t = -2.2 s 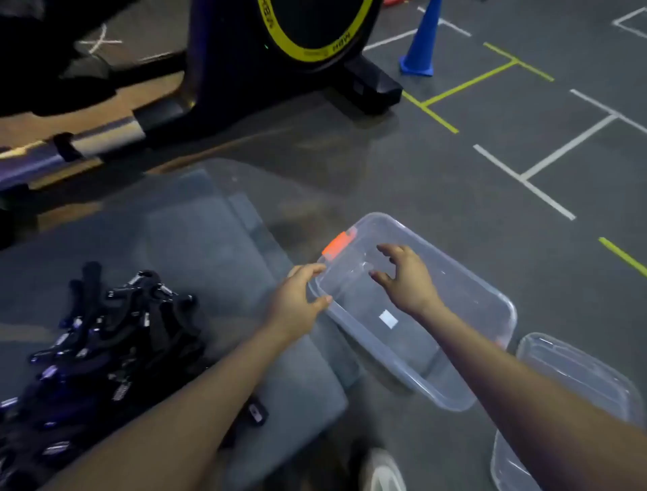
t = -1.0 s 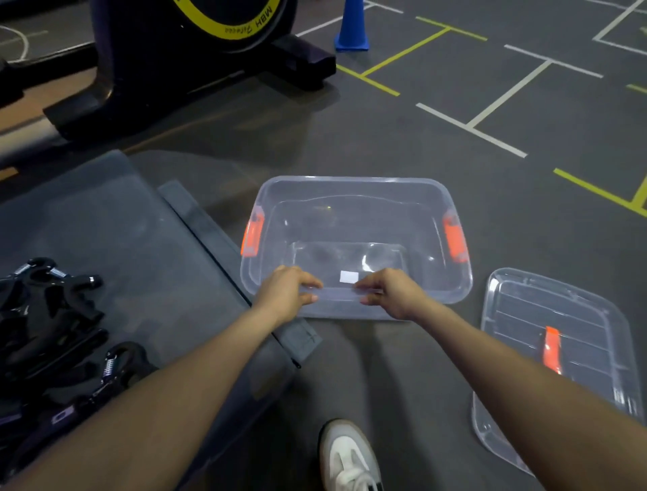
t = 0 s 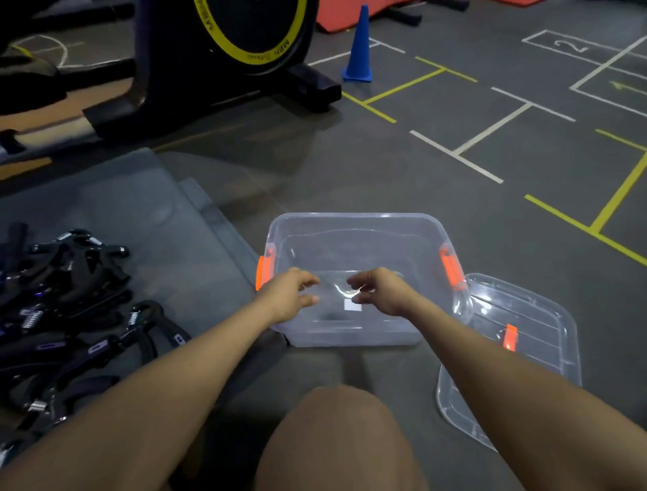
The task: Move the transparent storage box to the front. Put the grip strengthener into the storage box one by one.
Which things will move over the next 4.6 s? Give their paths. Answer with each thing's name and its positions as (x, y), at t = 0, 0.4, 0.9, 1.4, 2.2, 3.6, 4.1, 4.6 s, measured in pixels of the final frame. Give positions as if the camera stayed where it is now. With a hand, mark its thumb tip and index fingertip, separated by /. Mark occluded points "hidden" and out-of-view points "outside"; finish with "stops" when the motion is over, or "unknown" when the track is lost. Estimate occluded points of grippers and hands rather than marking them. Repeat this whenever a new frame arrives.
black grip strengthener: (152, 326) (152, 326) (152, 326) (141, 335) (268, 238) (309, 290) (308, 298) (308, 298)
left hand: (317, 299)/(316, 280) (180, 279)/(174, 257) (73, 337)/(63, 317) (95, 351)/(86, 330) (238, 261)/(232, 242) (274, 259)/(260, 238) (275, 257)/(260, 235) (176, 271)/(159, 250)
right hand: (353, 300)/(349, 282) (226, 264)/(228, 242) (130, 303)/(136, 282) (154, 350)/(163, 329) (285, 247)/(286, 241) (320, 298)/(320, 292) (315, 280)/(321, 270) (229, 235)/(239, 220)

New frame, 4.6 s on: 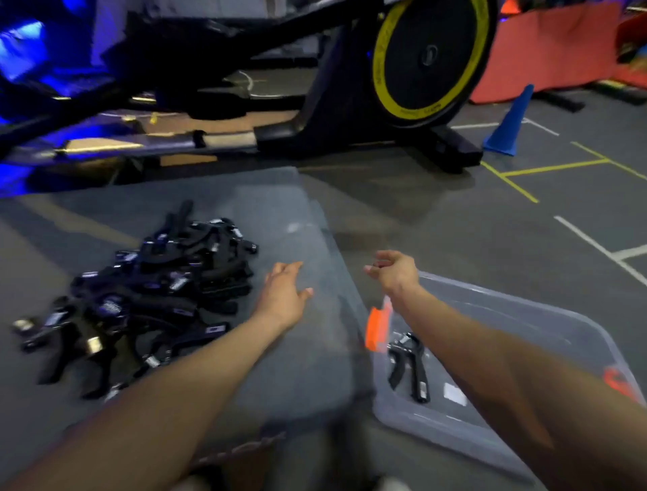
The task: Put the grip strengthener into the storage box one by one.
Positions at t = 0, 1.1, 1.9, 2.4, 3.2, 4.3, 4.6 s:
black grip strengthener: (142, 307) (147, 302) (322, 239) (442, 275) (417, 349) (406, 366) (406, 366)
left hand: (309, 288)/(299, 263) (120, 328)/(103, 304) (312, 278)/(310, 246) (408, 304)/(406, 277) (388, 319)/(386, 307) (383, 304)/(370, 289) (303, 300)/(299, 286)
right hand: (363, 270)/(374, 259) (169, 310)/(170, 289) (339, 271)/(342, 258) (450, 308)/(455, 296) (429, 375)/(432, 369) (417, 329)/(425, 315) (346, 288)/(354, 275)

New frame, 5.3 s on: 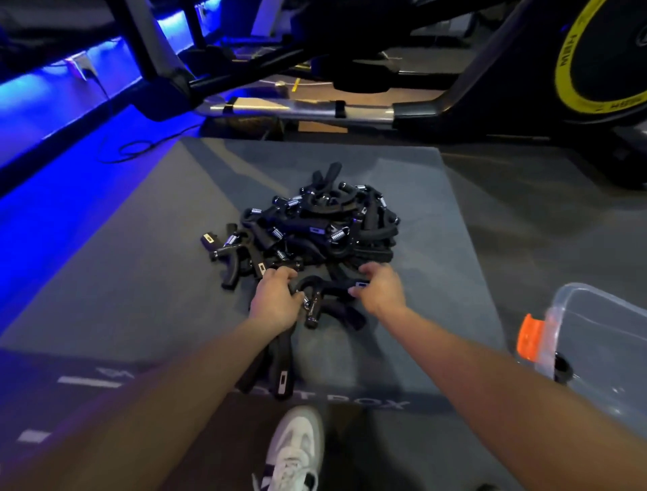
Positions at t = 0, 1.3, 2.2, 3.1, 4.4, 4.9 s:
black grip strengthener: (332, 299) (480, 233) (623, 344) (568, 369) (579, 390) (579, 390)
black grip strengthener: (273, 362) (273, 362) hidden hidden hidden (271, 349)
left hand: (304, 293)/(295, 274) (496, 260)/(487, 264) (561, 331)/(557, 304) (557, 333)/(556, 300) (427, 275)/(414, 251) (284, 324)/(271, 301)
right hand: (350, 289)/(359, 270) (522, 266)/(523, 256) (608, 375)/(626, 372) (564, 399)/(581, 394) (478, 268)/(488, 251) (332, 293)/(343, 272)

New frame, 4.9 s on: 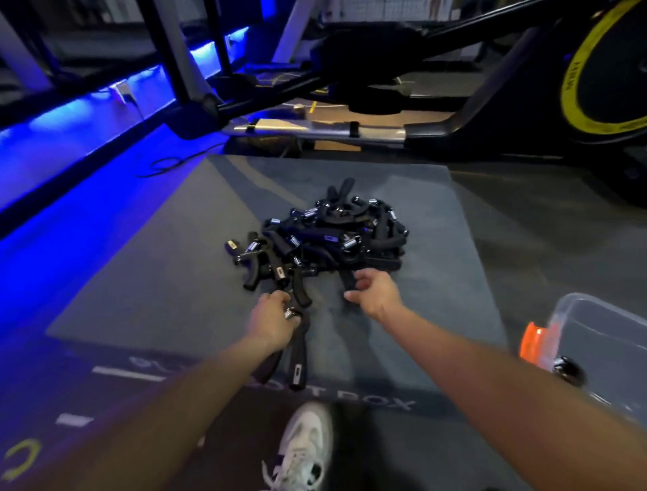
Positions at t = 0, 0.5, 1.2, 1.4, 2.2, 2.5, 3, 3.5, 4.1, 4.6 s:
black grip strengthener: (288, 339) (286, 343) (353, 275) (419, 256) (634, 312) (637, 350) (591, 381) (573, 377) (567, 394) (567, 394)
left hand: (299, 320)/(288, 301) (281, 354)/(265, 344) (350, 288)/(333, 279) (412, 270)/(392, 259) (613, 330)/(596, 311) (578, 338)/(564, 311) (558, 344)/(550, 312) (558, 346)/(550, 314) (541, 319)/(527, 293) (417, 273)/(408, 256)
right hand: (344, 294)/(353, 276) (321, 316)/(331, 296) (385, 279)/(397, 264) (448, 280)/(459, 265) (609, 351)/(621, 341) (608, 391)/(635, 385) (582, 416)/(597, 413) (570, 407)/(577, 403) (588, 357)/(594, 343) (450, 282)/(460, 270)

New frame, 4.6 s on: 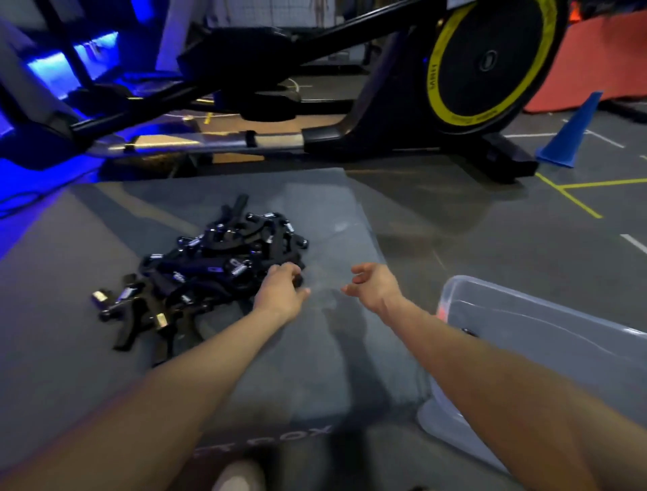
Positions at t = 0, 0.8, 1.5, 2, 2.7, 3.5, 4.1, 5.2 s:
black grip strengthener: hidden (265, 257) (360, 252) (429, 256) (514, 303) (476, 341) (464, 354) (466, 357)
left hand: (308, 291)/(299, 273) (264, 251)/(255, 238) (351, 255)/(354, 240) (408, 261)/(412, 265) (480, 292)/(475, 290) (445, 324)/(445, 291) (446, 325)/(439, 289) (281, 259)/(270, 248)
right hand: (343, 291)/(353, 276) (293, 262)/(302, 246) (385, 257)/(383, 265) (447, 276)/(447, 273) (517, 335)/(512, 307) (477, 366)/(479, 358) (469, 367)/(474, 360) (305, 259)/(318, 248)

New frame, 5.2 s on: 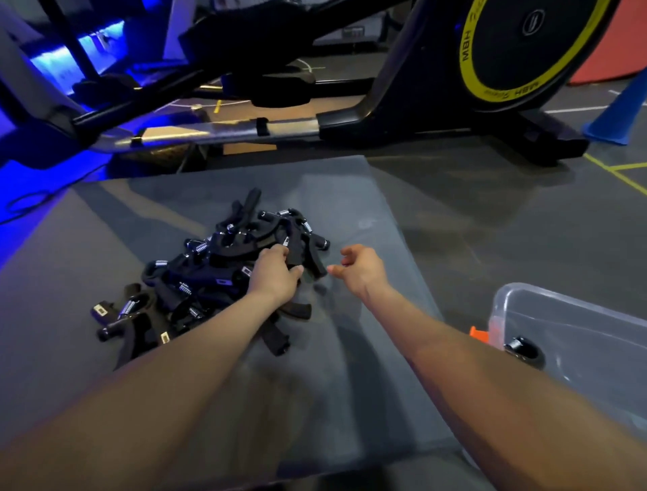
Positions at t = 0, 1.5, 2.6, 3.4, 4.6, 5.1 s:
black grip strengthener: (301, 245) (472, 245) (633, 303) (586, 393) (568, 426) (568, 426)
left hand: (301, 267)/(288, 253) (467, 246)/(450, 258) (617, 325)/(599, 315) (561, 325)/(564, 288) (559, 328)/(566, 291) (467, 288)/(456, 258)
right hand: (328, 267)/(342, 252) (486, 233)/(492, 230) (624, 355)/(637, 348) (597, 438)/(603, 428) (591, 417)/(594, 399) (537, 305)/(545, 290)

